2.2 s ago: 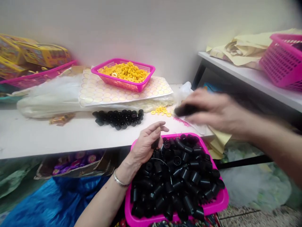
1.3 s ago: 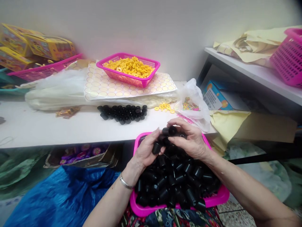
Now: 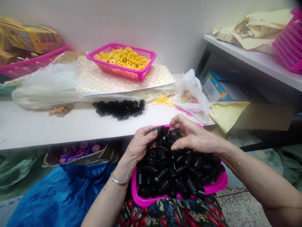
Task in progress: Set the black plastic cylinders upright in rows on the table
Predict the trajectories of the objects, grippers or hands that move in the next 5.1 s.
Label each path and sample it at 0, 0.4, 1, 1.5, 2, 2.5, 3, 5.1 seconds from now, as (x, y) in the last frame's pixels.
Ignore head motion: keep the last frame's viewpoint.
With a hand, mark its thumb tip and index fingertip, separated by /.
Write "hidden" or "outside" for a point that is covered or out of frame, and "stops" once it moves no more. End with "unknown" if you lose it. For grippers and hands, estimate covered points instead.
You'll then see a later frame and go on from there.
black plastic cylinder: hidden hidden hidden (134, 129) (136, 128) (139, 122) (137, 123) hidden
black plastic cylinder: (174, 135) (175, 131) (158, 115) (151, 108) stops
black plastic cylinder: (155, 131) (156, 130) (158, 129) (140, 121) (141, 118) (149, 125) (149, 128) hidden
left hand: (159, 132)/(161, 131) (161, 133)/(162, 130) (164, 132)/(166, 131) (140, 120)/(139, 114) (135, 114)/(140, 115) (137, 119)/(137, 116) (142, 121)/(139, 117) (150, 106)/(152, 103)
right hand: (174, 147)/(173, 131) (171, 140)/(172, 132) (158, 143)/(163, 139) (148, 110)/(149, 108) (140, 125)/(135, 115) (147, 132)/(146, 129) (147, 134)/(148, 133) (196, 127)/(192, 124)

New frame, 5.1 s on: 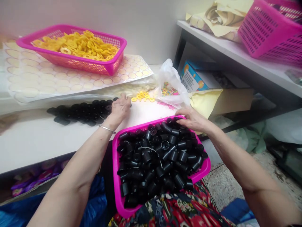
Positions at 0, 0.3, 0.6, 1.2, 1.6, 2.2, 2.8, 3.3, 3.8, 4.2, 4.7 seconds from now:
black plastic cylinder: hidden (169, 121) (171, 117) (172, 118) (170, 115) (182, 118) (163, 129) (150, 133) (108, 123) (71, 127) (81, 127)
black plastic cylinder: hidden hidden hidden (146, 125) (130, 117) (138, 132) (142, 133) (142, 135) hidden hidden hidden
left hand: (127, 105)/(130, 102) (143, 123)/(145, 120) (147, 132)/(154, 129) (146, 127)/(146, 122) (127, 118)/(130, 112) (139, 137)/(143, 134) (142, 133)/(139, 129) (147, 136)/(145, 131) (117, 130)/(111, 120) (85, 125)/(78, 125) unknown
right hand: (178, 122)/(174, 118) (172, 125)/(169, 124) (174, 120)/(169, 112) (174, 121)/(173, 115) (173, 119)/(171, 108) (183, 120)/(182, 114) (163, 136)/(162, 124) (151, 140)/(148, 131) (131, 141)/(129, 116) (149, 133)/(146, 130) (140, 139)/(140, 137)

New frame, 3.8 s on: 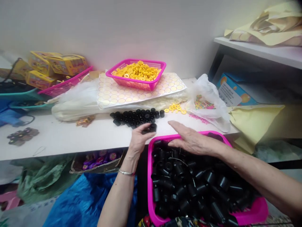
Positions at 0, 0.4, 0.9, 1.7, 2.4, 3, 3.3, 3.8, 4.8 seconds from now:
black plastic cylinder: (151, 128) (124, 126) (129, 128) stops
black plastic cylinder: hidden hidden hidden (156, 145) (160, 150) (160, 150) (158, 146) (156, 146) (164, 147)
left hand: (156, 134)/(151, 125) (131, 126)/(126, 125) unknown
right hand: (169, 147)/(167, 124) (183, 143)/(179, 139) (172, 147)/(172, 145) (179, 144)/(179, 145) (182, 157)/(177, 154) (182, 154)/(185, 152) (176, 149)/(174, 151) (173, 152)/(173, 155) (180, 153)/(176, 144)

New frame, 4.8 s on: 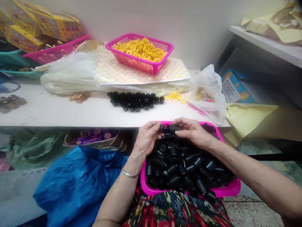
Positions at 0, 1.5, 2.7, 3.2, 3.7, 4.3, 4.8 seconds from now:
handful of black plastic cylinders: hidden hidden hidden hidden outside (193, 130) (212, 111)
right hand: (176, 135)/(174, 127) outside outside unknown

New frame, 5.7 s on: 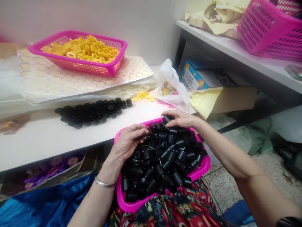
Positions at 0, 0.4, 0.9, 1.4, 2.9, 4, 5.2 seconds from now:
black plastic cylinder: (141, 135) (141, 130) (139, 129) (138, 125) (152, 128) (154, 126) (129, 113)
black plastic cylinder: (167, 120) (165, 120) (167, 116) (154, 125) (165, 126) (161, 125) hidden
left hand: (147, 130)/(146, 129) (142, 127)/(146, 122) (140, 126)/(140, 125) (137, 119)/(136, 120) (152, 133)/(156, 130) (160, 131)/(159, 124) (129, 115)/(130, 112)
right hand: (167, 126)/(160, 115) (164, 127)/(160, 114) (168, 123)/(161, 112) (155, 133)/(149, 119) (164, 132)/(157, 124) (160, 131)/(159, 123) (168, 119)/(171, 119)

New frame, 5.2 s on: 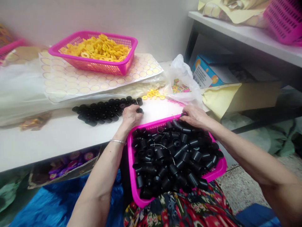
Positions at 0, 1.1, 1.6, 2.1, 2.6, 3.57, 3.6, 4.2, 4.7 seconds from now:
black plastic cylinder: hidden (165, 119) (162, 122) hidden hidden (175, 130) (174, 129) hidden hidden
black plastic cylinder: (184, 115) (178, 117) (190, 112) (214, 124) (212, 129) (198, 126) (197, 126) hidden hidden
black plastic cylinder: hidden hidden hidden hidden hidden (185, 117) (185, 117) (180, 127) (131, 114)
left hand: (140, 113)/(141, 110) (165, 110)/(167, 114) (166, 114)/(166, 117) (186, 132)/(186, 131) (190, 133)/(192, 130) (189, 121)/(184, 117) (189, 122)/(183, 117) (188, 131)/(187, 119) (136, 117)/(132, 111)
right hand: (180, 118)/(183, 118) (179, 122)/(181, 112) (185, 120)/(185, 107) (212, 129)/(214, 120) (210, 134)/(209, 123) (192, 132)/(192, 121) (191, 132)/(192, 121) (183, 139)/(187, 119) (202, 128)/(199, 125)

